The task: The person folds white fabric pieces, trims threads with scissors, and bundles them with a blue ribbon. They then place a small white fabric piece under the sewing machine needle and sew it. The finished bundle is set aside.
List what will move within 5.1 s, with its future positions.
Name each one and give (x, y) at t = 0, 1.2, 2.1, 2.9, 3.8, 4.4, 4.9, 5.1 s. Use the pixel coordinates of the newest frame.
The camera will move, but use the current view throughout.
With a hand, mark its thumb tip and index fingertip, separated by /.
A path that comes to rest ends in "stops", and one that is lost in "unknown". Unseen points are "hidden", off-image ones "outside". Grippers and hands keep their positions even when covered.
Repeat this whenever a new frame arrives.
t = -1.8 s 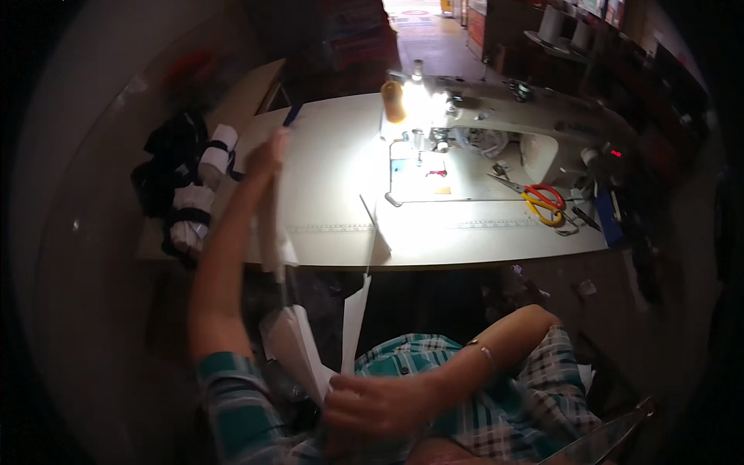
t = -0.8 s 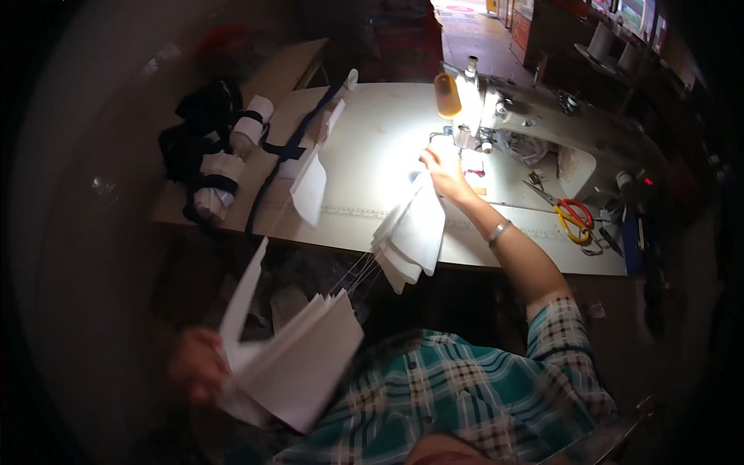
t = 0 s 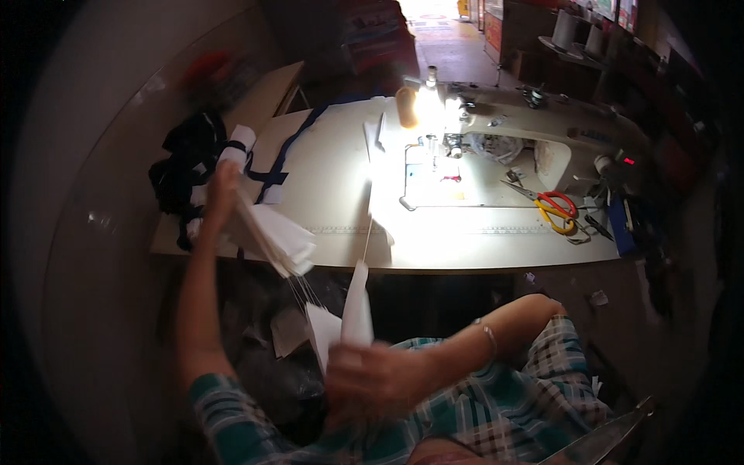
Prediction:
chain of thread-linked white fabric pieces: (288, 256) (334, 335) (367, 311) (336, 261) (259, 268) (396, 316) (352, 269) (359, 329)
left hand: (237, 168)/(237, 164) (271, 456)/(273, 452) (361, 147)/(362, 140) (204, 286)/(217, 270) (182, 188)/(188, 190) (357, 163)/(356, 173) (235, 298)/(232, 283) (311, 456)/(283, 426)
right hand: (345, 418)/(331, 403) (366, 175)/(357, 159) (365, 447)/(357, 433) (494, 168)/(486, 186) (349, 327)/(358, 307) (425, 412)/(425, 390) (485, 172)/(475, 177) (403, 175)/(395, 168)

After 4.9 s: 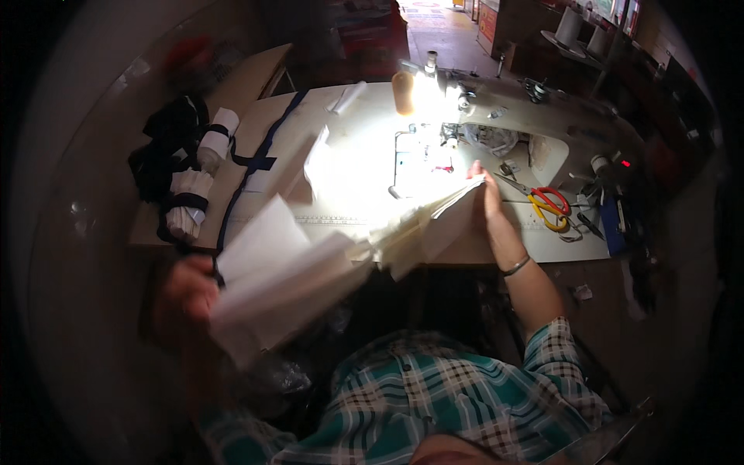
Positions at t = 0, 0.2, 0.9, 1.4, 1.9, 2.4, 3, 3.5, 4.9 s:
chain of thread-linked white fabric pieces: (337, 265) (346, 330) (247, 253) (387, 306) (332, 236) (293, 325) (294, 252) (365, 313) (230, 302)
left hand: (214, 305)/(210, 286) outside/(275, 439) (163, 166)/(175, 169) (379, 151)/(384, 152) (204, 238)/(204, 231) (202, 427)/(190, 414) (264, 139)/(266, 134) (349, 162)/(356, 158) (109, 330)/(117, 334)
right hand: (474, 163)/(463, 167) (389, 163)/(380, 156) (343, 337)/(346, 322) (387, 444)/(386, 433) (491, 163)/(480, 174) (330, 166)/(321, 160) (349, 456)/(326, 445) (371, 451)/(380, 446) (341, 153)/(342, 170)

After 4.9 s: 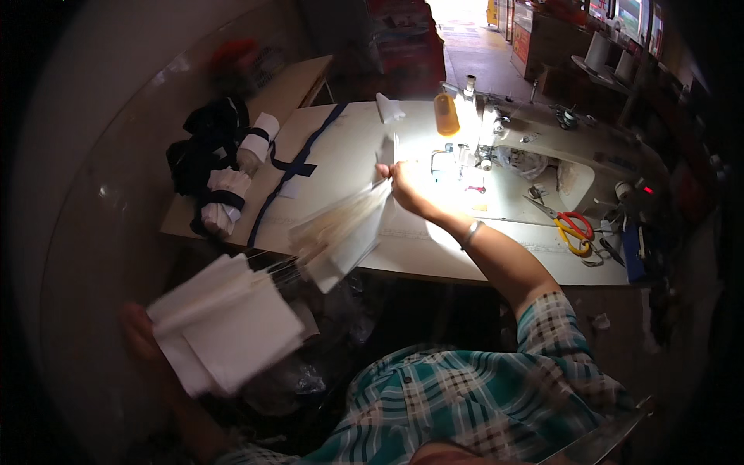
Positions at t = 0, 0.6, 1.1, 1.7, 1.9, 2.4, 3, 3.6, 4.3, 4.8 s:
chain of thread-linked white fabric pieces: (262, 296) (383, 320) (441, 256) (317, 331) (286, 319) (300, 274) (399, 298) (339, 334) (251, 295) (396, 286)
left hand: (135, 307)/(142, 313) (371, 167)/(383, 151) (291, 162)/(291, 170) (246, 456)/(233, 432) (170, 372)/(155, 360) (258, 155)/(265, 154) (328, 165)/(328, 170) (228, 424)/(219, 407) (160, 223)/(164, 219) (411, 177)/(418, 164)
right hand: (381, 167)/(380, 183) (344, 457)/(353, 455) (542, 257)/(544, 268) (369, 184)/(359, 162) (368, 185)/(366, 176) (347, 450)/(342, 437) (466, 359)/(476, 361) (411, 178)/(405, 170) (350, 304)/(355, 296) outside/(350, 464)

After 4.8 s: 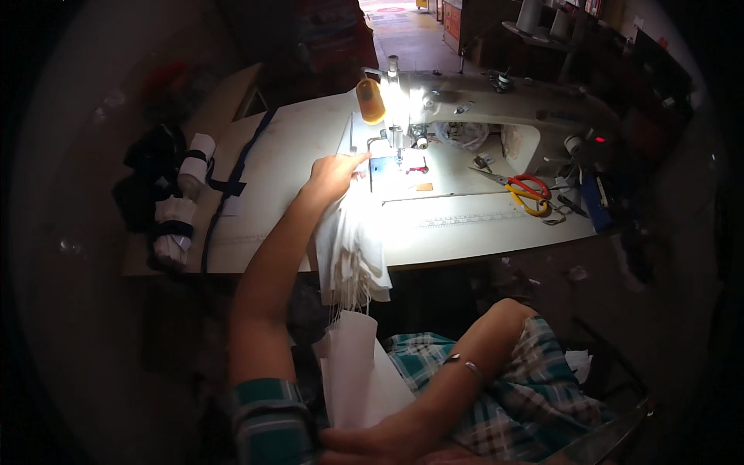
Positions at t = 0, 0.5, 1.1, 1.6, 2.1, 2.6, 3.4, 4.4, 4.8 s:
chain of thread-linked white fabric pieces: (352, 285) (295, 242) (269, 348) (240, 295) (368, 326) (302, 296) (206, 318) (303, 243) (303, 350)
left hand: (351, 171)/(356, 156) (184, 244)/(176, 232) (192, 458)/(176, 440) (163, 202)/(170, 193) (328, 169)/(326, 174) (187, 330)/(182, 317) (103, 288)/(107, 284) (184, 225)/(184, 217) outside/(205, 457)
right hand: outside (473, 175)/(465, 192) (306, 186)/(295, 175) (334, 428)/(320, 420) (387, 446)/(386, 431) (439, 167)/(430, 173) (315, 272)/(327, 264) (481, 169)/(472, 189) (341, 171)/(328, 157)

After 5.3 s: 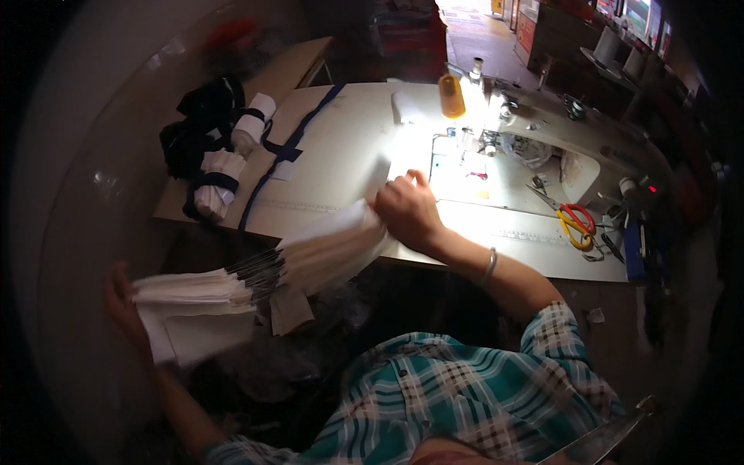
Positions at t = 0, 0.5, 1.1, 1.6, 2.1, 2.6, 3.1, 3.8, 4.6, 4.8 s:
chain of thread-linked white fabric pieces: (238, 296) (373, 314) (372, 210) (336, 320) (240, 279) (375, 308) (430, 244) (325, 316) (297, 262) (381, 267)
left hand: (119, 274)/(121, 263) (359, 143)/(369, 134) (263, 157)/(266, 148) (245, 446)/(228, 422) (124, 261)/(127, 255) (363, 144)/(372, 127) (300, 132)/(297, 139) (259, 457)/(228, 417) (245, 145)/(248, 151) (375, 150)/(384, 135)
right hand: (366, 208)/(382, 211) (348, 447)/(352, 441) (554, 221)/(555, 236) (389, 154)/(379, 133) (385, 184)/(394, 189) (350, 455)/(351, 448) (554, 253)/(546, 269) (373, 154)/(359, 132) (353, 437)/(354, 418) (349, 460)/(355, 452)

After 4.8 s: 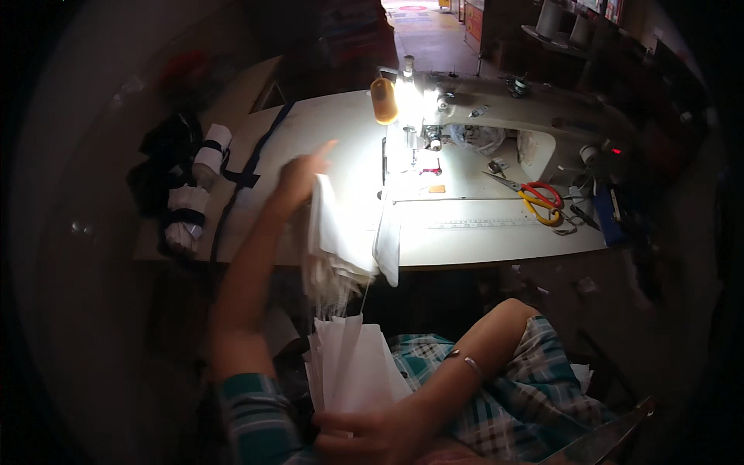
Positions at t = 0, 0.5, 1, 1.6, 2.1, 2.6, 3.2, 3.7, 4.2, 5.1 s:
chain of thread-linked white fabric pieces: (341, 279) (382, 271) (300, 315) (214, 317) (334, 282) (360, 289) (323, 256) (255, 296) (242, 339) (225, 221)
left hand: (325, 165)/(332, 149) (244, 173)/(246, 175) (188, 397)/(182, 371) (111, 320)/(115, 314) (323, 170)/(329, 150) (372, 192)/(397, 178) (232, 178)/(235, 174) (120, 257)/(117, 236) (88, 366)/(76, 331) (124, 203)/(131, 199)
right hand: outside/(346, 460) (495, 265)/(504, 269) (378, 160)/(372, 156) (310, 205)/(325, 208) outside outside (504, 292)/(494, 289) (359, 196)/(357, 207) (279, 228)/(257, 202) (355, 124)/(362, 128)

